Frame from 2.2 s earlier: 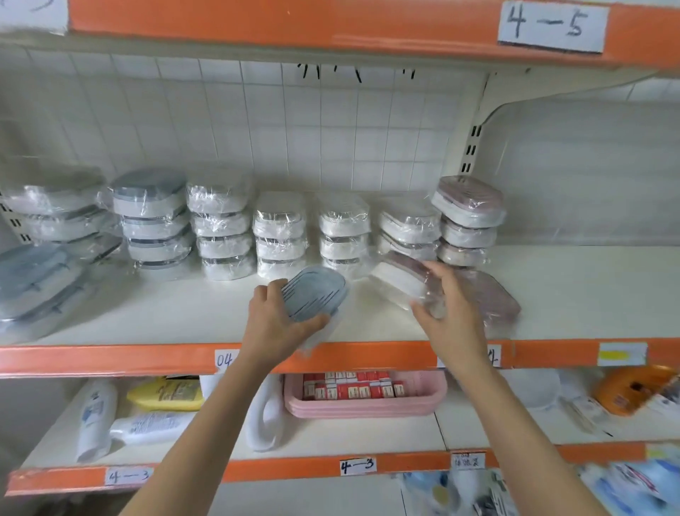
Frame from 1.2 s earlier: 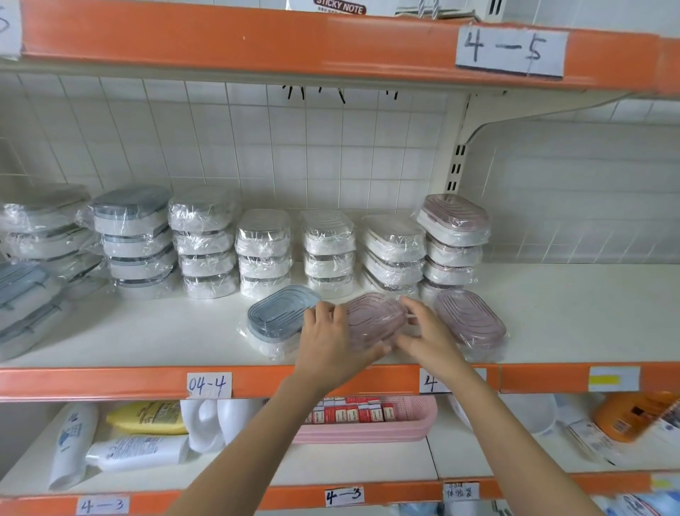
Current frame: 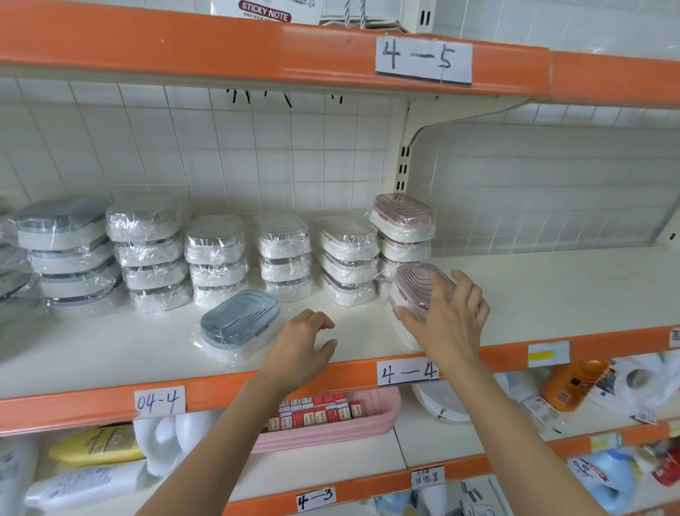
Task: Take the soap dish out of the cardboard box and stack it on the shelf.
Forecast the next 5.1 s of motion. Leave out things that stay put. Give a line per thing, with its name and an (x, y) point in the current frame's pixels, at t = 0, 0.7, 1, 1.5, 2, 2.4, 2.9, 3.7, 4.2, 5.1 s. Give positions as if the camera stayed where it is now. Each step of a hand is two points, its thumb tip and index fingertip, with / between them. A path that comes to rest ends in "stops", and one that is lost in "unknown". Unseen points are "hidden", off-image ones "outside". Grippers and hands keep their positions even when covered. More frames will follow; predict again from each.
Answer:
blue-lidded soap dish: (240, 322) (249, 324) (268, 331) (244, 329) (45, 319) outside outside outside stops
left hand: (334, 332)/(333, 315) (255, 342)/(213, 310) (265, 353)/(243, 309) (244, 350)/(206, 314) outside outside outside outside unknown
right hand: (400, 305)/(435, 275) (333, 333)/(336, 309) (295, 346)/(304, 291) (276, 341)/(278, 313) (49, 334)/(79, 277) outside outside (68, 375)/(43, 388) outside unknown

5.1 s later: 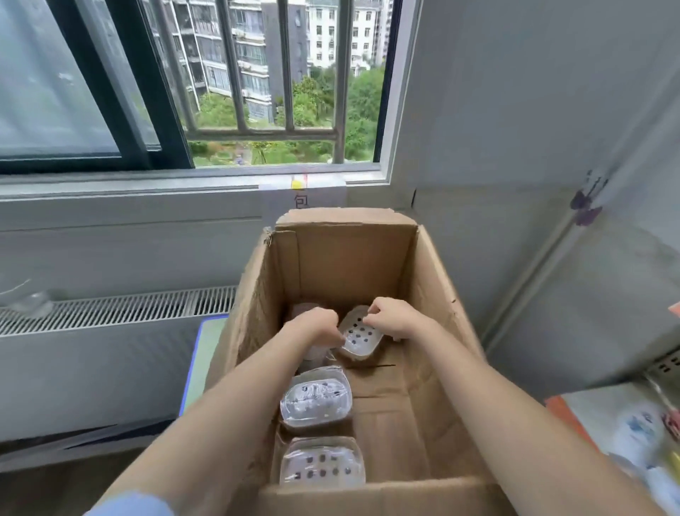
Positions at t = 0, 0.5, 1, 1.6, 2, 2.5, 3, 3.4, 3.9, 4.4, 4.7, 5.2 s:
pink-lidded soap dish: (316, 399) (325, 394) (323, 372) (402, 338) outside outside hidden hidden hidden outside outside outside
pale green-lidded soap dish: (360, 332) (360, 329) (359, 315) (519, 272) outside hidden hidden hidden hidden hidden hidden hidden
left hand: (342, 340)/(329, 340) (328, 404)/(311, 371) (333, 368)/(320, 356) (403, 311)/(372, 297) outside outside unknown
right hand: (367, 317)/(371, 320) (352, 338)/(388, 335) (354, 320)/(366, 329) (511, 304)/(523, 302) outside unknown

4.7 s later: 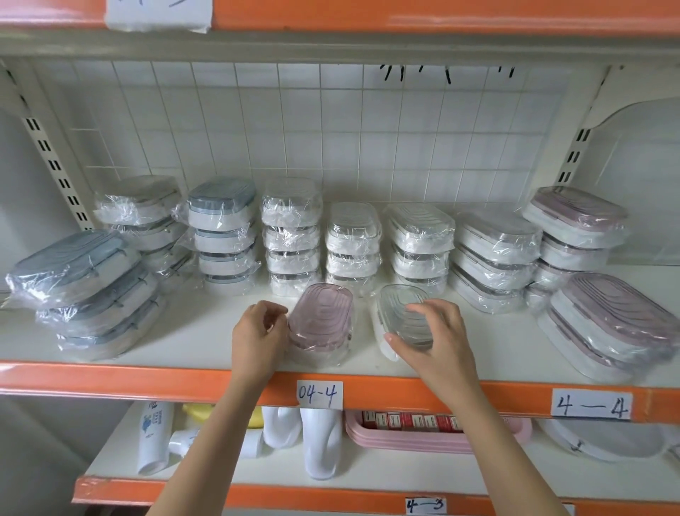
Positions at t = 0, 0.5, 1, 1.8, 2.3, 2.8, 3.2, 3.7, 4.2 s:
pink-lidded soap dish: (321, 321) (317, 314) (290, 308) (298, 313) (389, 324) (485, 328) (632, 287) (632, 291) outside
pale green-lidded soap dish: (404, 319) (399, 318) (370, 221) (354, 205) stops
left hand: (281, 315)/(286, 314) (342, 343)/(309, 300) (311, 332)/(275, 298) (324, 342)/(270, 289) (415, 364)/(364, 292) (450, 347)/(470, 333) (483, 342)/(478, 318) (477, 347)/(467, 322) (386, 365)/(391, 359)
right hand: (389, 339)/(404, 308) (387, 347)/(406, 304) (354, 248)/(382, 219) (366, 249)/(376, 229) (433, 354)/(416, 323) (468, 349)/(490, 314) (633, 312)/(657, 269) (640, 306)/(655, 273) (593, 368)/(583, 365)

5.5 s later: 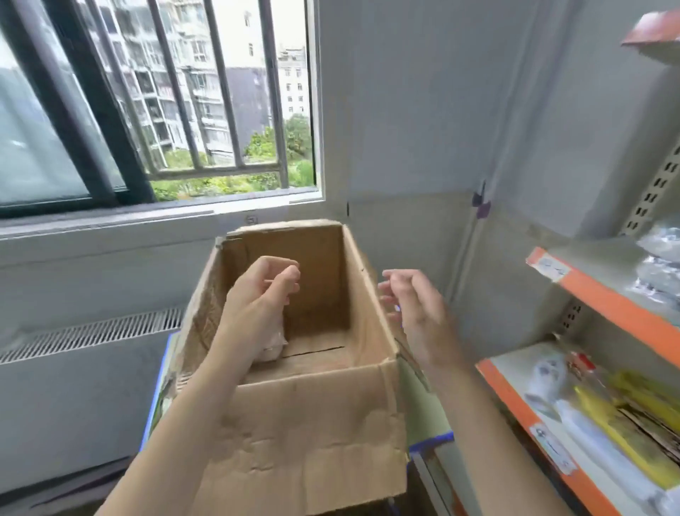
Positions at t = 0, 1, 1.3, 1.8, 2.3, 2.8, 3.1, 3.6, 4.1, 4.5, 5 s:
pink-lidded soap dish: hidden (264, 316) (274, 322) (271, 281) (264, 261) (327, 340) (456, 365) outside outside outside outside
pale green-lidded soap dish: hidden (270, 299) (270, 299) (293, 279) (307, 239) (478, 371) outside hidden hidden outside outside
left hand: (298, 267)/(303, 269) (281, 321)/(241, 312) (286, 317)/(243, 320) (284, 274)/(248, 281) (279, 265)/(247, 256) (342, 355)/(314, 319) (479, 394)/(426, 336) outside outside outside outside
right hand: (394, 276)/(377, 281) (304, 320)/(305, 328) (305, 329)/(304, 336) (290, 281)/(311, 284) (336, 252)/(366, 252) (481, 375)/(520, 378) (662, 456)/outside outside unknown

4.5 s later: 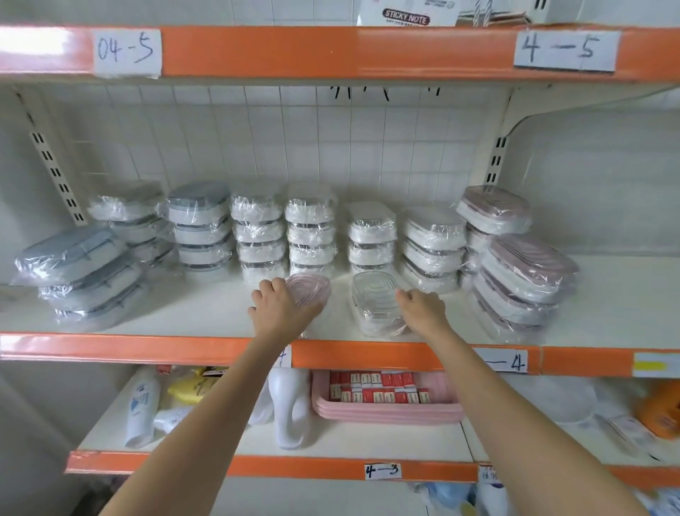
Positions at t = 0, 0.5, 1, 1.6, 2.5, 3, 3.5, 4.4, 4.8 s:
pink-lidded soap dish: (308, 291) (307, 294) (307, 299) (324, 266) (439, 279) (507, 217) (528, 240) (543, 242) (543, 242)
pale green-lidded soap dish: (377, 301) (373, 299) (373, 300) (351, 307) (367, 300) (373, 298) (373, 299) (356, 295) (367, 197)
left hand: (330, 291)/(283, 285) (319, 316)/(287, 280) (297, 318)/(298, 285) (325, 281)/(309, 244) (388, 318)/(374, 281) (393, 310)/(378, 278) (393, 310)/(377, 278) (314, 305)/(318, 292) (314, 300)/(313, 288)
right hand: (402, 286)/(402, 308) (393, 286)/(402, 286) (384, 283)/(393, 281) (345, 267)/(366, 234) (456, 269)/(465, 265) (520, 216)/(562, 202) (524, 242)/(562, 222) (336, 309)/(363, 281) (355, 213)/(380, 184)

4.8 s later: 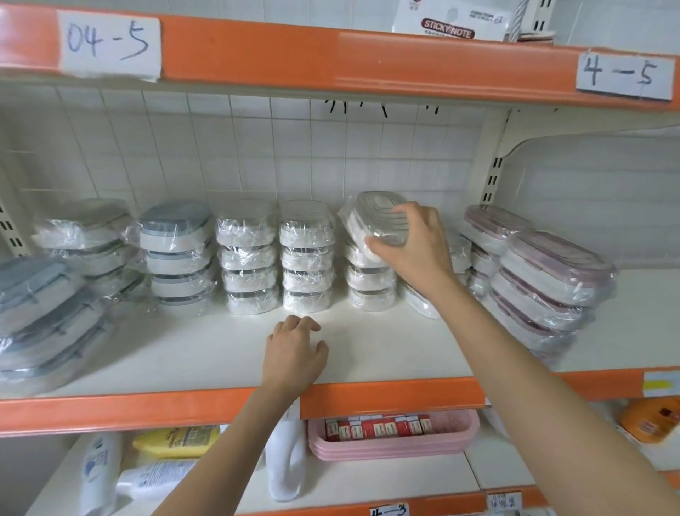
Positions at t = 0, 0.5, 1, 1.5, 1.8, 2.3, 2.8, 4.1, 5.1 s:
pale green-lidded soap dish: (379, 221) (364, 224) (374, 227) stops
left hand: (319, 335)/(315, 320) (278, 336)/(274, 322) (244, 372)/(247, 357) outside unknown
right hand: (367, 239)/(392, 207) (357, 229)/(375, 210) (418, 335)/(409, 334) (349, 453)/(338, 468) outside unknown

